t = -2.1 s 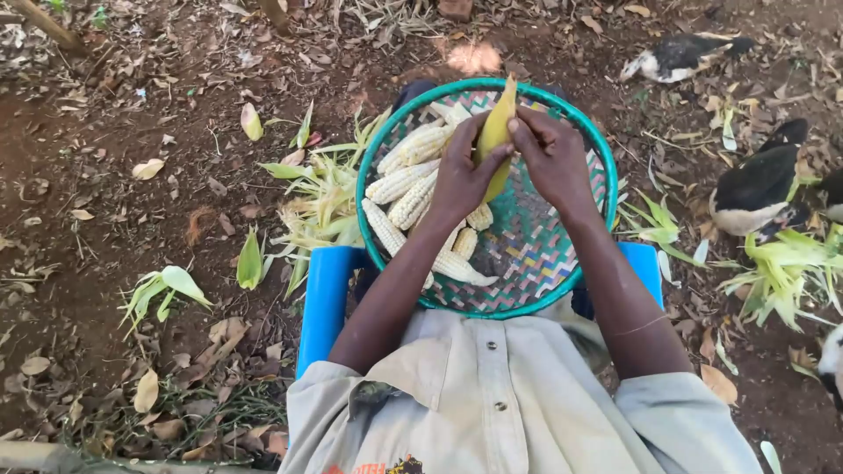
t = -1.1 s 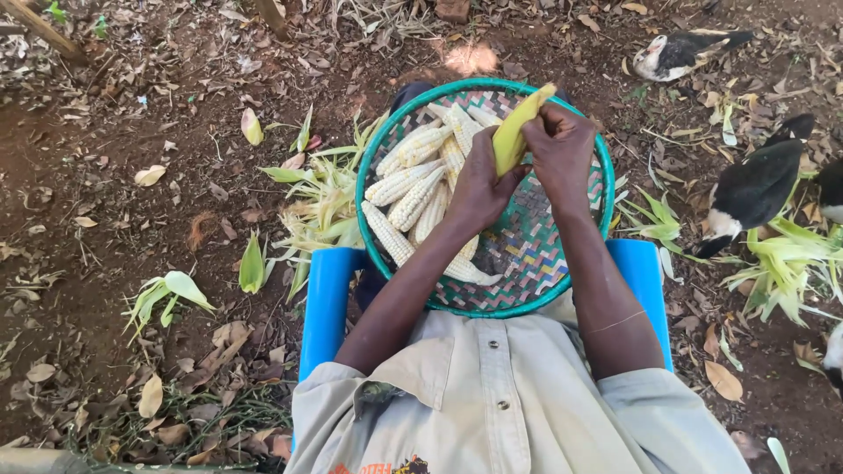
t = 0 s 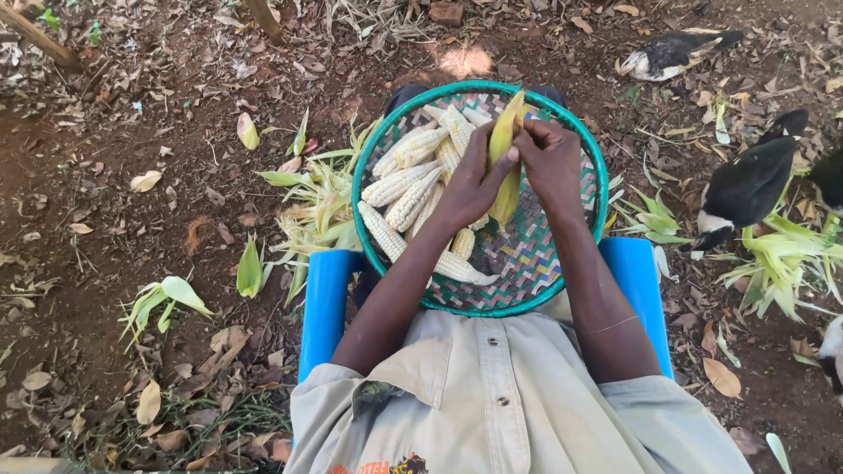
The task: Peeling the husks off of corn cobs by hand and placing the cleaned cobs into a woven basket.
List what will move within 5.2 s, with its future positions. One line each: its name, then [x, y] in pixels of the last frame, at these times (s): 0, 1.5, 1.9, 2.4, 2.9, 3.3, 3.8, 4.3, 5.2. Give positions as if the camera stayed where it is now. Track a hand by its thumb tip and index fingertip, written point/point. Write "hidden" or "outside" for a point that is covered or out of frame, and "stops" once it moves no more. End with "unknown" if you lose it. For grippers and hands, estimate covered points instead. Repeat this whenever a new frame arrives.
ear of corn: [504, 158] [502, 191] [488, 202] [493, 185] [436, 163] [434, 148] [474, 122] [423, 105] [411, 93]
left hand: [516, 148]/[506, 121] [484, 134]/[494, 154] [481, 145]/[492, 154] [484, 127]/[500, 129] [421, 101]/[446, 120] [440, 104]/[444, 106] [502, 134]/[470, 127] [427, 63]/[416, 73] [414, 63]/[402, 78]
right hand: [519, 135]/[508, 131] [500, 138]/[500, 137] [485, 152]/[485, 149] [513, 127]/[511, 123] [480, 162]/[472, 176] [442, 189]/[461, 147] [478, 164]/[491, 167] [433, 180]/[461, 187] [512, 212]/[483, 180]

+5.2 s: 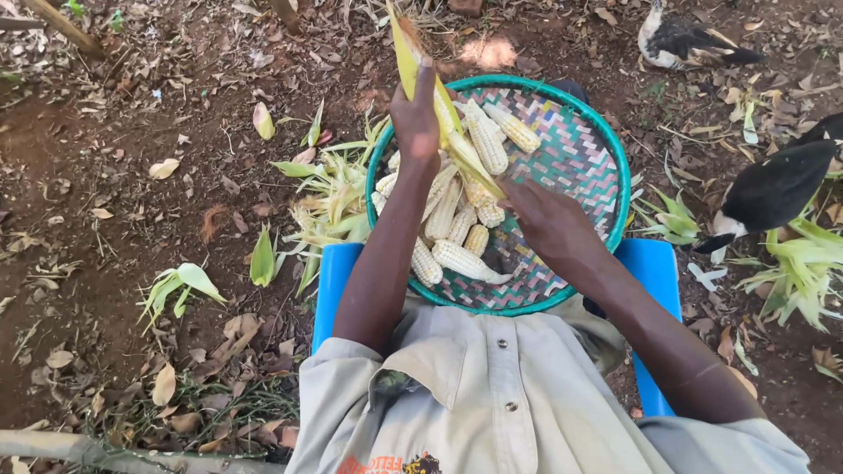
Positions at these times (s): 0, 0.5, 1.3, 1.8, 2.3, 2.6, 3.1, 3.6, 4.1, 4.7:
ear of corn: [427, 90] [403, 103] [519, 129] [529, 136] [555, 152] [552, 159] [550, 168] [544, 166] [673, 114] [553, 105]
left hand: [430, 59]/[417, 74] [399, 80]/[399, 91] [540, 126]/[517, 129] [537, 130]/[533, 135] [551, 146]/[551, 143] [537, 143]/[547, 145] [546, 153]/[565, 145] [567, 180]/[551, 143] [683, 144]/[651, 113] [580, 135]/[552, 100]
right hand: [528, 212]/[498, 179] [622, 162]/[609, 166] [664, 119]/[626, 110] [556, 157]/[555, 155] [588, 106]/[578, 128] [582, 112]/[564, 131] [588, 119]/[615, 71] [574, 123]/[580, 143] [736, 84]/[709, 82] [587, 94]/[587, 51]

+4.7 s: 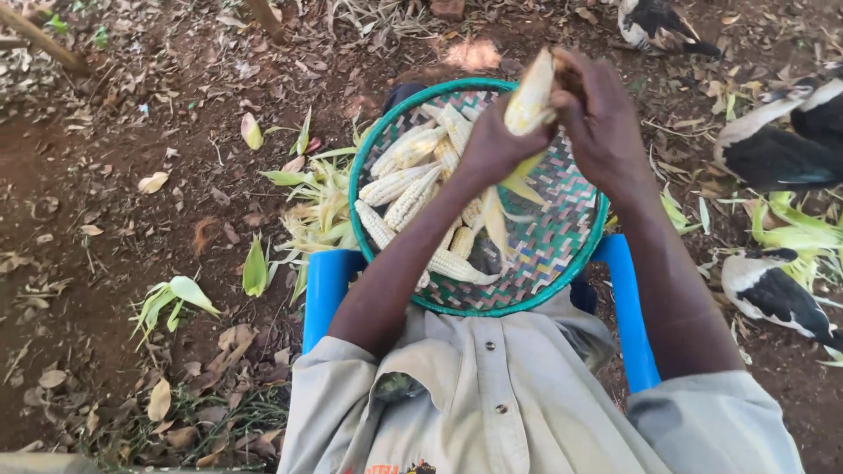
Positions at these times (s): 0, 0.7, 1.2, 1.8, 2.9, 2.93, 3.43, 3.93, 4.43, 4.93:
ear of corn: [528, 105] [348, 86] [334, 94] [330, 107] [318, 106] [319, 106] [304, 102] [355, 85] [350, 80] [320, 80]
left hand: [556, 134]/[529, 100] [381, 93]/[335, 69] [354, 103]/[320, 81] [351, 112]/[315, 107] [342, 114]/[319, 103] [342, 113]/[318, 103] [332, 105]/[305, 96] [383, 94]/[354, 80] [382, 102]/[328, 72] [324, 55]/[312, 74]
right hand: [557, 93]/[557, 52] [352, 45]/[354, 49] [335, 52]/[332, 57] [345, 58]/[342, 63] [363, 60]/[353, 69] [366, 58]/[357, 65] outside unknown

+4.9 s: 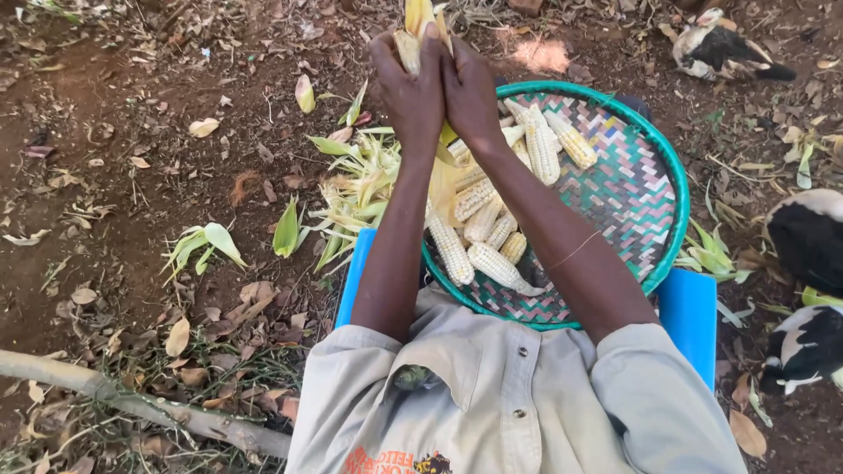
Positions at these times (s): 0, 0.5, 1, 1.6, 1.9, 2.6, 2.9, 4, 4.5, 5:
ear of corn: [414, 61] [413, 75] [369, 85] [271, 91] [267, 91] [318, 100] [349, 84] [571, 156] [546, 127] [555, 139]
bunch of corn husks: hidden hidden [406, 48] [343, 76] [306, 85] [383, 164] [390, 163] [600, 269] [614, 260] outside
husk strip with corn silk: hidden hidden hidden hidden hidden hidden hidden [607, 100] [559, 71] [578, 78]
left hand: [427, 36]/[406, 53] [419, 58]/[410, 61] [340, 75]/[353, 75] [231, 65]/[262, 72] [239, 64]/[219, 81] [267, 62]/[288, 66] [320, 17]/[334, 27] [595, 102]/[591, 136] [551, 77]/[561, 106] [564, 94]/[572, 96]
right hand: [435, 46]/[434, 71] [441, 8]/[429, 23] [433, 21]/[420, 20] [371, 43]/[386, 30] [344, 76]/[327, 24] [343, 135]/[340, 107] [373, 129]/[378, 90] [559, 217]/[549, 214] [597, 229]/[607, 206] [837, 199]/outside

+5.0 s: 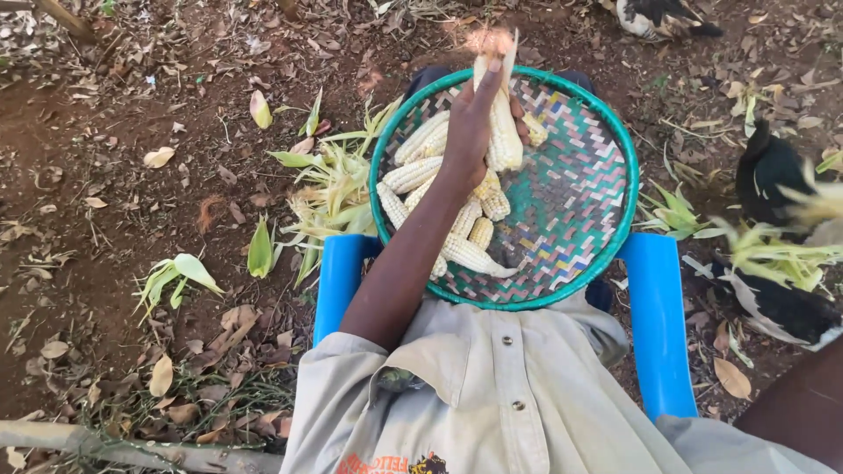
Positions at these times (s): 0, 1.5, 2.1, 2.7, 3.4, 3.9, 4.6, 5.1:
ear of corn: [498, 116] [555, 102] [552, 118] [471, 89] [451, 87] [438, 89] [535, 122] [548, 137]
bunch of corn husks: [819, 204] [703, 251] stops
husk strip with corn silk: [510, 53] [594, 69] [600, 80] [555, 99] [499, 120] [796, 4] hidden hidden
left hand: [498, 70]/[508, 72] [567, 108]/[543, 52] [568, 120]/[549, 70] [449, 57]/[474, 52] [424, 58]/[446, 48] [429, 62]/[445, 49] [516, 122]/[495, 78] [553, 162]/[546, 129]
right hand: [767, 141]/[795, 119] [585, 89]/[572, 131] [588, 91]/[569, 92] [550, 116]/[525, 121] [486, 133]/[493, 164] [753, 80]/[736, 45] [535, 127]/[526, 111] [590, 78]/[588, 87]

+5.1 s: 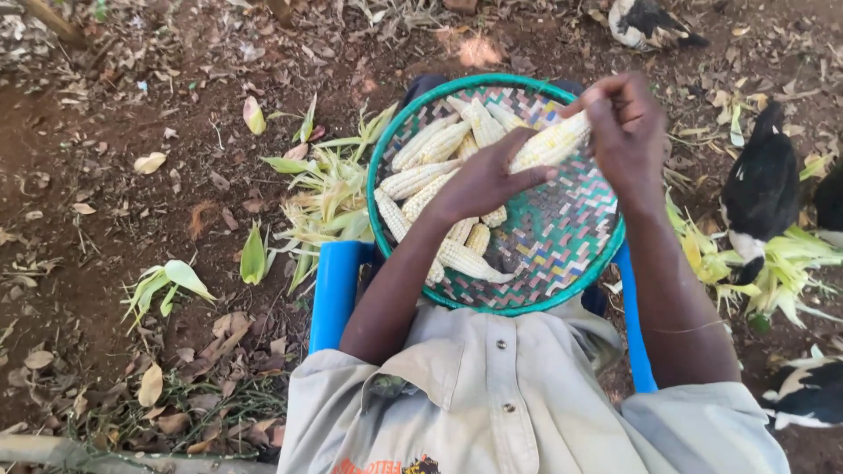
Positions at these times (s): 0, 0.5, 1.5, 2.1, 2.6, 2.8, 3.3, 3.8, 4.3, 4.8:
ear of corn: [551, 145] [534, 111] [502, 106] [495, 102] [529, 133] [547, 195] [577, 163] [583, 165] [560, 143] [523, 155]
green-rimmed woven basket: [497, 194] [497, 194] [497, 194] [497, 194] [497, 194] [497, 194] [509, 193] [514, 189] [501, 190] [505, 187]
left hand: [556, 171]/[549, 136] [533, 152]/[511, 101] [508, 134]/[476, 98] [500, 129]/[482, 109] [525, 176]/[516, 136] [529, 211]/[536, 171] [445, 190]/[426, 177] [493, 191]/[488, 148] [487, 159]/[484, 143] [529, 178]/[524, 135]
right hand: [594, 87]/[592, 96] [735, 134]/[770, 137] [495, 239]/[474, 209] [517, 248]/[514, 246] [734, 178]/[804, 119] [561, 217]/[581, 136] [563, 184]/[592, 161] [569, 179]/[599, 160] [548, 150]/[556, 146] [512, 190]/[526, 171]

